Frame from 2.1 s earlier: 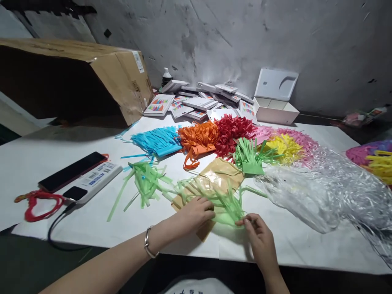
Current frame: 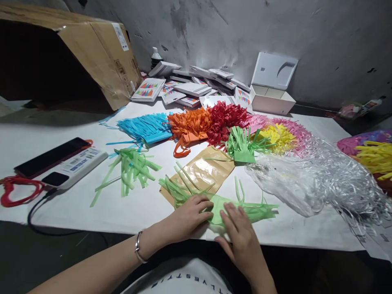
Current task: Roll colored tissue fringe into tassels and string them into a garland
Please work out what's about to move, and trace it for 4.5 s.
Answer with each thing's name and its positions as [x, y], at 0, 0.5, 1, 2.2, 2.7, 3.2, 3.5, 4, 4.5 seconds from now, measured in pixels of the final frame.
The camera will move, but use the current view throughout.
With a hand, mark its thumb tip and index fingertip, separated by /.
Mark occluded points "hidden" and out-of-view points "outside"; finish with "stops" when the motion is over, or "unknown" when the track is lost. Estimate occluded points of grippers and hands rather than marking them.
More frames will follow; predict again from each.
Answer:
green fringed tissue sheet: [218, 212] [214, 206] [212, 204] [214, 212] [215, 211] [217, 214] [219, 213] [213, 212] [217, 217]
right hand: [228, 228]/[225, 213] [229, 207]/[228, 213] [222, 214]/[216, 209] [227, 209]/[228, 218] [221, 214]/[218, 218] [228, 218]/[225, 221] [233, 212]/[230, 216] [216, 211]/[215, 218] [229, 218]/[225, 221]

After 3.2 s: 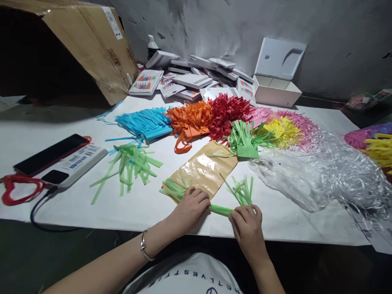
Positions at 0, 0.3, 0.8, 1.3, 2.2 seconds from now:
left hand: [211, 204]/[209, 207] [209, 201]/[209, 203] [213, 206]/[213, 210] [212, 208]/[210, 212] [216, 206]/[217, 212]
right hand: [232, 214]/[228, 217] [237, 208]/[234, 212] [219, 207]/[218, 213] [233, 214]/[229, 217] [225, 209]/[222, 213]

